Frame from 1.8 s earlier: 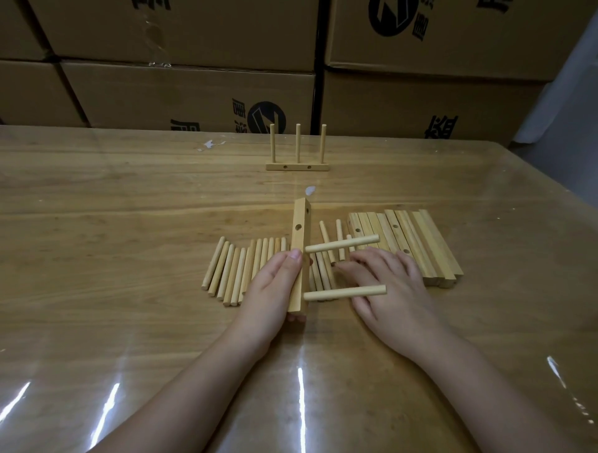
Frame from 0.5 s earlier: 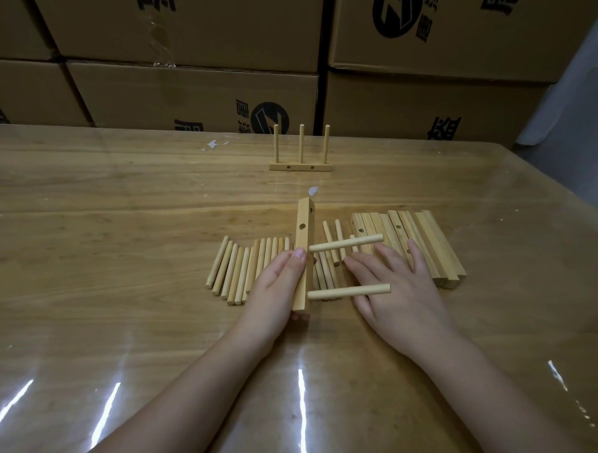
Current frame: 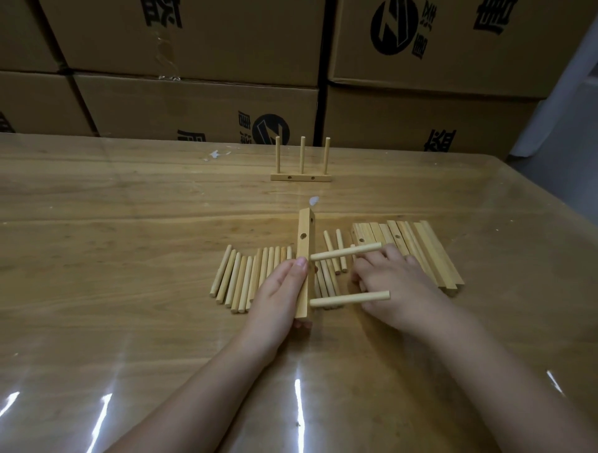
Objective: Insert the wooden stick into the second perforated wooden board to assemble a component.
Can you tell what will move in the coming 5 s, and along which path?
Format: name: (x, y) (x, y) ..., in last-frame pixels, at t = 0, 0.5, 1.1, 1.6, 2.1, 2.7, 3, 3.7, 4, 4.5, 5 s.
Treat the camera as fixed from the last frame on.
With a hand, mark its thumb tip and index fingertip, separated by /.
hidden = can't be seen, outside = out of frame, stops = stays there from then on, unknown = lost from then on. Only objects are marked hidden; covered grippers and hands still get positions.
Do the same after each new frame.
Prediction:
perforated wooden bar with pegs: (305, 263) (305, 263) (305, 265) (312, 267) (325, 274) (323, 274) (322, 273) (317, 272) (317, 273) (322, 275) (321, 279)
round wooden stick: (355, 261) (359, 268) (393, 248) (383, 250) (381, 245) (378, 240) (374, 235) (365, 240) (362, 240) (367, 239) (371, 241)
left hand: (304, 258)/(321, 275) (303, 256)/(323, 272) (306, 254)/(323, 276) (306, 261)/(327, 267) (317, 271)/(329, 267) (317, 273)/(328, 265) (317, 271)/(323, 276) (311, 269)/(327, 274) (315, 271)/(325, 253) (319, 272)/(323, 246) (319, 274)/(320, 248)
right hand: (357, 283)/(345, 269) (358, 288)/(334, 233) (399, 253)/(384, 237) (373, 250)/(376, 241) (377, 246)/(377, 234) (381, 246)/(386, 240) (376, 243)/(382, 234) (382, 245)/(378, 236) (376, 246)/(372, 235) (384, 242)/(377, 234) (389, 239)/(379, 236)

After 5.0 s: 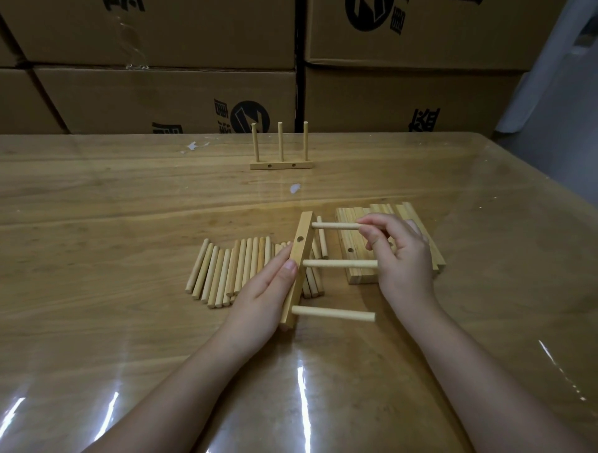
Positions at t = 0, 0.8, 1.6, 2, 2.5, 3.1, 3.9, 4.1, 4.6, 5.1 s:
perforated wooden bar with pegs: (297, 268) (302, 270) (294, 265) (296, 267) (296, 266) (295, 267) (295, 269) (294, 264) (288, 260) (287, 261)
round wooden stick: (347, 226) (350, 232) (343, 221) (345, 225) (343, 224) (345, 227) (345, 228) (342, 221) (330, 212) (329, 213)
left hand: (292, 263)/(296, 237) (299, 266)/(306, 245) (289, 259)/(296, 238) (291, 259)/(295, 237) (292, 258)/(300, 238) (293, 260)/(300, 242) (291, 259)/(296, 237) (290, 258)/(299, 240) (285, 251)/(289, 234) (281, 250)/(290, 233)
right hand: (365, 223)/(355, 221) (361, 221)/(351, 229) (372, 223)/(370, 226) (374, 225)/(369, 234) (370, 224)/(363, 228) (373, 225)/(366, 241) (371, 226)/(364, 242) (385, 221)/(368, 228) (356, 238)/(342, 236) (354, 238)/(356, 265)

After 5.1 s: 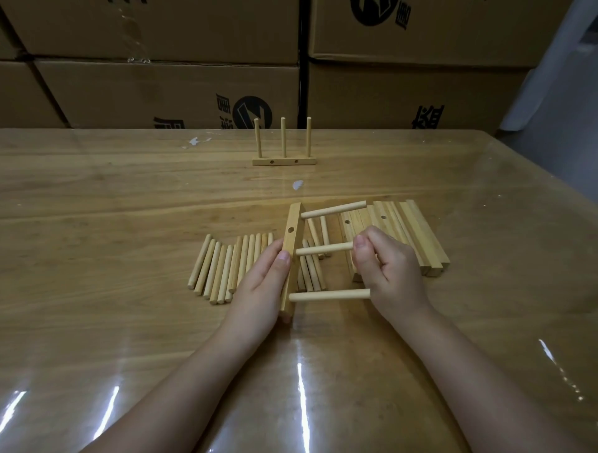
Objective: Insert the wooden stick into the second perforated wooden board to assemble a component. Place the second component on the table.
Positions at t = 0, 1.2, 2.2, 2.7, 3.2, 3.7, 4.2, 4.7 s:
perforated wooden bar with pegs: (291, 258) (273, 250) (259, 241) (253, 244) (270, 246) (293, 201) (282, 164) (284, 167)
round wooden stick: (334, 209) (303, 193) (261, 174) (220, 184) (233, 198) (255, 161) (253, 138) (259, 144)
left hand: (285, 246)/(293, 229) (268, 240)/(274, 229) (270, 243)/(286, 250) (278, 241)/(290, 242) (293, 251)/(308, 258) (293, 256)/(309, 262) (299, 261)/(314, 270) (301, 263)/(313, 268)
right hand: (358, 235)/(360, 262) (327, 252)/(328, 271) (291, 279)/(302, 268) (306, 262)/(307, 248) (332, 257)/(334, 248) (342, 207)/(344, 199) (317, 166)/(316, 162) (314, 167)/(315, 164)

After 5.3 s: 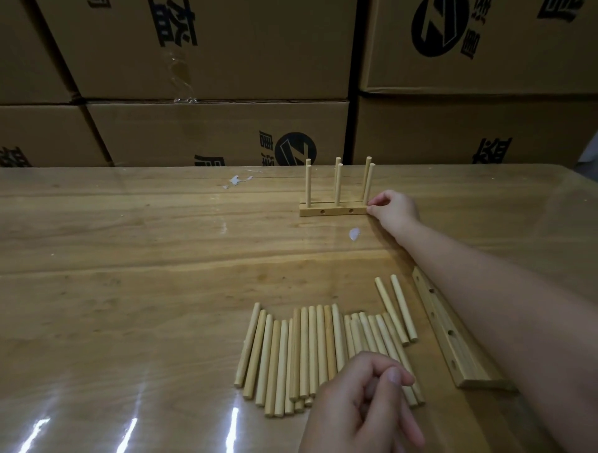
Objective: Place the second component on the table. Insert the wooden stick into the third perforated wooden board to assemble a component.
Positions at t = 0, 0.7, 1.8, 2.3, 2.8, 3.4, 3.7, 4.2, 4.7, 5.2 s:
perforated wooden bar with pegs: (335, 211) (335, 211) (350, 216) stops
perforated wooden bar: (580, 324) (580, 324) (580, 324) (556, 310) (562, 305) (520, 289) (417, 365) (384, 372) (378, 346) (379, 358)
left hand: (398, 376)/(419, 385) (409, 382)/(417, 382) (397, 378)/(415, 400) (398, 380)/(415, 399) (399, 379)/(427, 410) (388, 366)/(416, 390) (404, 374)/(397, 345) (380, 352)/(370, 347) (392, 372)/(362, 316) (386, 369)/(385, 338)
right hand: (369, 206)/(369, 204) (367, 208)/(368, 204) (501, 323)/(492, 315) (540, 310)/(552, 288) (534, 315)/(543, 290) (524, 310)/(530, 288) (439, 372)/(422, 357) (440, 367)/(403, 342) (388, 408)/(387, 368) (432, 356)/(415, 301)

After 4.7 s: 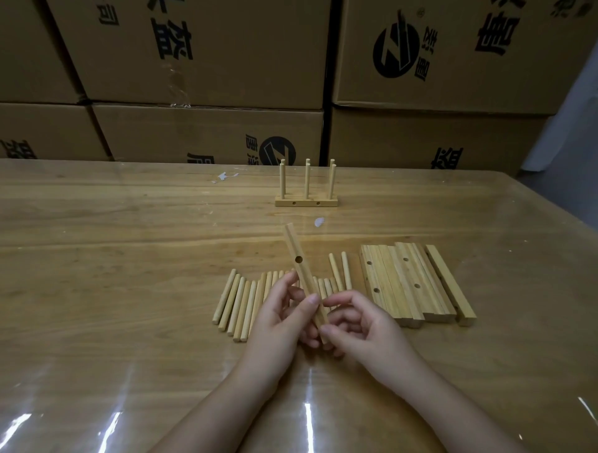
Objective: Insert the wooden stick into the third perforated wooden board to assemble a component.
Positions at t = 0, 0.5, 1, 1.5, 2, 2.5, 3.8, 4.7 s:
perforated wooden bar: (307, 282) (307, 289) (310, 291) stops
round wooden stick: (347, 272) (347, 272) (347, 272) (353, 273) (348, 273) (345, 274) (361, 281) (353, 283)
left hand: (319, 302)/(306, 270) (314, 300)/(321, 286) stops
right hand: (318, 330)/(320, 305) (358, 303)/(349, 265) (349, 310)/(333, 278) (351, 310)/(339, 282) (352, 312)/(338, 285) (357, 324)/(345, 300) (346, 313)/(343, 289) (355, 322)/(350, 304)

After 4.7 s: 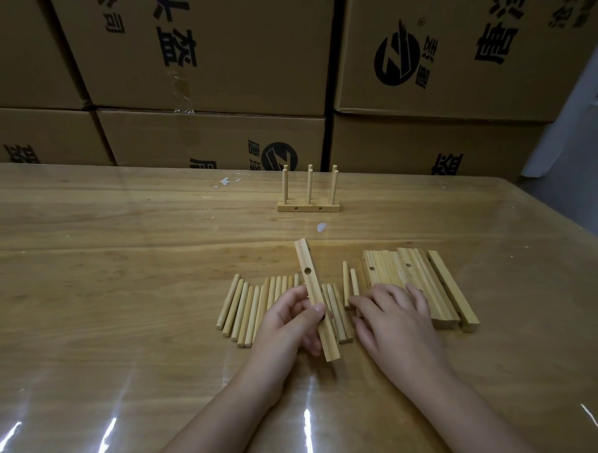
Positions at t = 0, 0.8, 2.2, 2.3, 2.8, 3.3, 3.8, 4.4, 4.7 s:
round wooden stick: (356, 289) (363, 287) (372, 274) (372, 275) (369, 274) (368, 273) (371, 274) (373, 278) (373, 280)
left hand: (325, 310)/(328, 294) (328, 312)/(335, 299) (306, 305)/(324, 274) (306, 307)/(325, 276) (320, 301)/(325, 275) (327, 308)/(326, 271) (330, 313)/(329, 272) (325, 308)/(328, 273) (323, 308)/(327, 275)
right hand: (358, 327)/(353, 309) (374, 302)/(372, 283) (385, 283)/(380, 275) (382, 286)/(380, 275) (376, 287)/(373, 273) (382, 284)/(376, 264) (384, 284)/(379, 266) (388, 283)/(381, 270) (387, 285)/(380, 274)

